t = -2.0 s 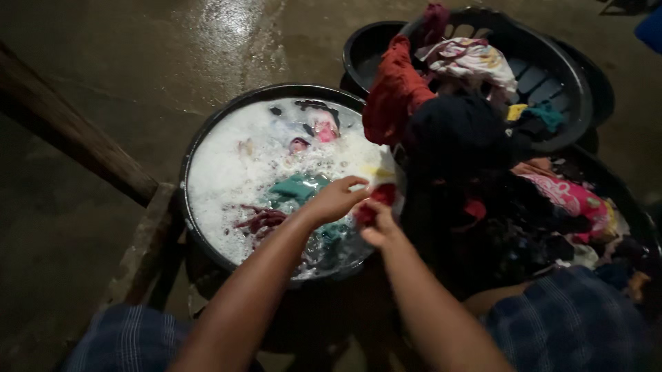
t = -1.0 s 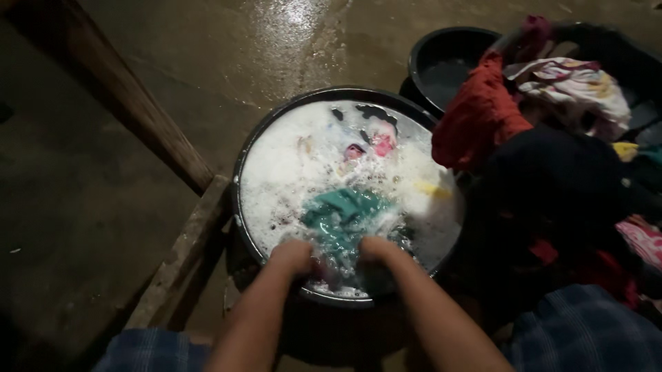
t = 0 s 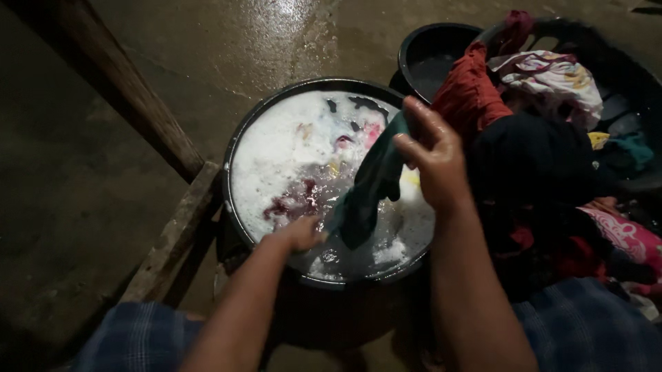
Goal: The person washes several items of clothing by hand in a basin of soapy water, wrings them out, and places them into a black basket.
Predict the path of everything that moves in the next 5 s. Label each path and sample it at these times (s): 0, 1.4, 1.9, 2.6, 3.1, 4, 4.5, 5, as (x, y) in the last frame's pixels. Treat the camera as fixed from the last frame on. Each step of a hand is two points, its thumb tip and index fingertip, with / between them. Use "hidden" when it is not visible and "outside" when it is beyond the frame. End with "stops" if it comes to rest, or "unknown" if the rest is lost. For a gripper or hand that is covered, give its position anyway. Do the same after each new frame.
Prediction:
teal green garment: (370, 186) (354, 212) (355, 203) (338, 233) (348, 230) (335, 229) (337, 222) (353, 141)
left hand: (327, 235)/(322, 213) (349, 196)/(347, 192) (333, 191)/(359, 175) (309, 273)/(321, 248) (347, 210)/(343, 206) (321, 257)/(320, 242) (318, 250)/(320, 239) (290, 143)/(299, 150)
right hand: (397, 141)/(406, 103) (386, 168)/(389, 152) (391, 189)/(392, 182) (355, 263)/(353, 255) (362, 217)/(360, 201) (356, 234)/(349, 227) (351, 245)/(351, 235) (368, 138)/(363, 132)

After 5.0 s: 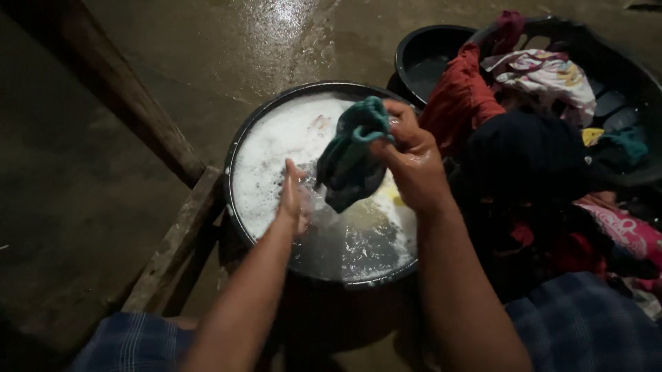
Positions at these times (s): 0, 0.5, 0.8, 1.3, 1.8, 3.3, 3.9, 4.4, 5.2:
teal green garment: (353, 155) (323, 202) (323, 217) (347, 218) (325, 248) (380, 193) (381, 222) (366, 189) (371, 201)
left hand: (292, 154)/(301, 160) (317, 176)/(338, 185) (334, 186)/(345, 195) (341, 205)/(321, 204) (323, 275)/(317, 251) (372, 174)/(358, 162) (344, 173)/(362, 187) (347, 170)/(341, 166) (335, 183)/(339, 183)
right hand: (368, 149)/(363, 143) (319, 201)/(320, 200) (326, 200)/(334, 200) (355, 198)/(365, 208) (349, 266)/(351, 263) (387, 178)/(369, 174) (346, 202)/(364, 203) (374, 174)/(360, 176) (367, 183)/(374, 190)

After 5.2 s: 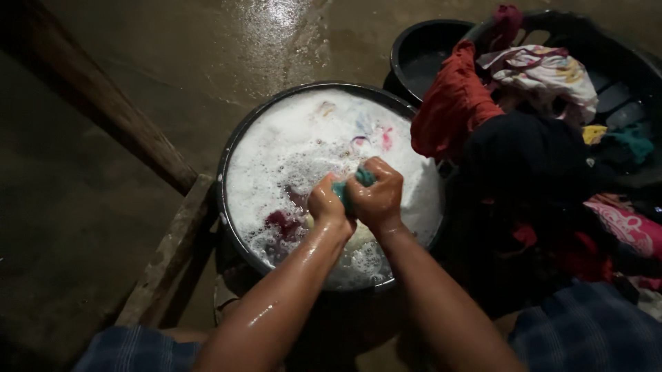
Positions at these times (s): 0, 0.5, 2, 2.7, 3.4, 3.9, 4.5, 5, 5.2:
teal green garment: (350, 189) (381, 207) (586, 269) stops
yellow garment: (354, 234) (354, 234) (352, 227) (413, 191) (356, 204) (358, 198) (353, 208) (355, 226) (359, 219)
left hand: (327, 176)/(331, 176) (354, 172)/(359, 181) (320, 225)/(317, 212) (336, 190)/(347, 168) (306, 149)/(332, 153) (308, 166)/(302, 173) (337, 274)/(335, 232) (348, 206)/(344, 199) (358, 182)/(353, 189)
right hand: (357, 175)/(365, 182) (378, 179)/(377, 184) (348, 240)/(348, 230) (448, 120)/(452, 104) (356, 187)/(349, 177) (391, 156)/(395, 154) (343, 238)/(339, 227) (357, 188)/(356, 187) (363, 198)/(359, 186)

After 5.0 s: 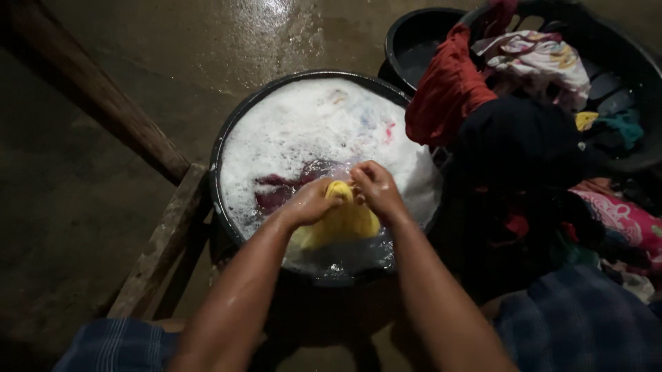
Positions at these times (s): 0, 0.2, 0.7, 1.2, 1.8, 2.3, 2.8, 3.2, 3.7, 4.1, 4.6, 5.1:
yellow garment: (340, 217) (337, 208) (340, 193) (342, 198) (336, 175) (326, 188) (338, 204) (328, 231) (325, 251) (344, 197) (346, 215) (351, 233)
left hand: (343, 198)/(339, 192) (352, 173)/(348, 181) (318, 157)/(321, 167) (332, 158)/(333, 154) (271, 137)/(279, 126) (334, 152)/(335, 135) (303, 215)/(318, 181) (306, 266)/(324, 239) (295, 272)/(294, 272) (324, 189)/(313, 192) (351, 180)/(342, 151) (334, 251)/(336, 226)
right hand: (351, 180)/(351, 179) (357, 190)/(353, 178) (378, 163)/(376, 163) (370, 146)/(376, 152) (407, 153)/(404, 150) (345, 191)/(349, 171) (382, 209)/(367, 197) (336, 234)/(344, 222) (348, 238)/(344, 239) (405, 138)/(398, 129) (357, 197)/(350, 166) (345, 250)/(343, 238)

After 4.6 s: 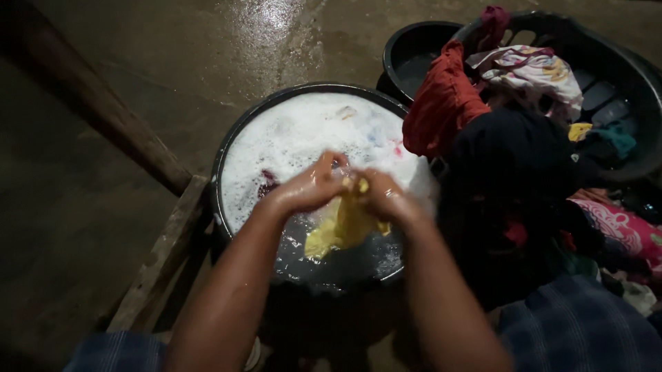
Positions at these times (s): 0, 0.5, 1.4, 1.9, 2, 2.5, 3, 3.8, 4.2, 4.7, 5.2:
yellow garment: (346, 220) (352, 241) (381, 169) (370, 194) (361, 189) (340, 191) (339, 191) (343, 190) (348, 203) (449, 217) (573, 246)
left hand: (351, 186)/(343, 159) (335, 257)/(337, 232) (337, 157)/(340, 148) (371, 220)/(373, 177) (362, 206)/(367, 171) (311, 154)/(337, 157) (334, 160)/(335, 163) (334, 177)/(352, 182) (340, 183)/(357, 187) (454, 194)/(457, 201) (431, 210)/(432, 219)
right hand: (357, 204)/(351, 174) (345, 257)/(344, 246) (446, 139)/(438, 120) (372, 173)/(346, 174) (377, 175)/(348, 175) (373, 160)/(344, 160) (372, 174)/(328, 185) (340, 192)/(352, 194) (348, 194)/(361, 194) (479, 198)/(469, 194) (436, 211)/(437, 206)

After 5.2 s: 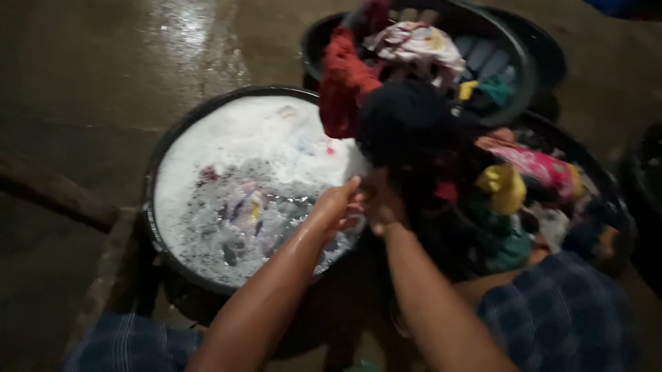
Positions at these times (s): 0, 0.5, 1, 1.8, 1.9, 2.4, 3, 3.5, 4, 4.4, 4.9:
dark blue garment: hidden hidden (331, 244) (286, 199) (269, 185) (279, 215) (261, 216) (272, 207) (276, 233) (270, 160) (287, 199)
pink and lilac patterned garment: (246, 210) (246, 210) (241, 221) (217, 198) (211, 198) (214, 220) (181, 216) stops
left hand: (357, 186)/(362, 195) (259, 245)/(237, 216) (262, 246)/(262, 240) (248, 166)/(255, 164) (244, 163)/(252, 167) (233, 210)/(226, 209) (265, 244)/(261, 207) (272, 229)/(268, 194) (271, 252)/(262, 212) (237, 190)/(239, 168) (285, 219)/(283, 186)
right hand: (365, 187)/(368, 181) (288, 215)/(301, 186) (285, 252)/(279, 238) (284, 164)/(285, 163) (270, 132)/(273, 132) (294, 222)/(281, 215) (267, 192)/(253, 191) (276, 190)/(264, 191) (283, 218)/(273, 220) (306, 132)/(290, 122) (285, 190)/(266, 196)

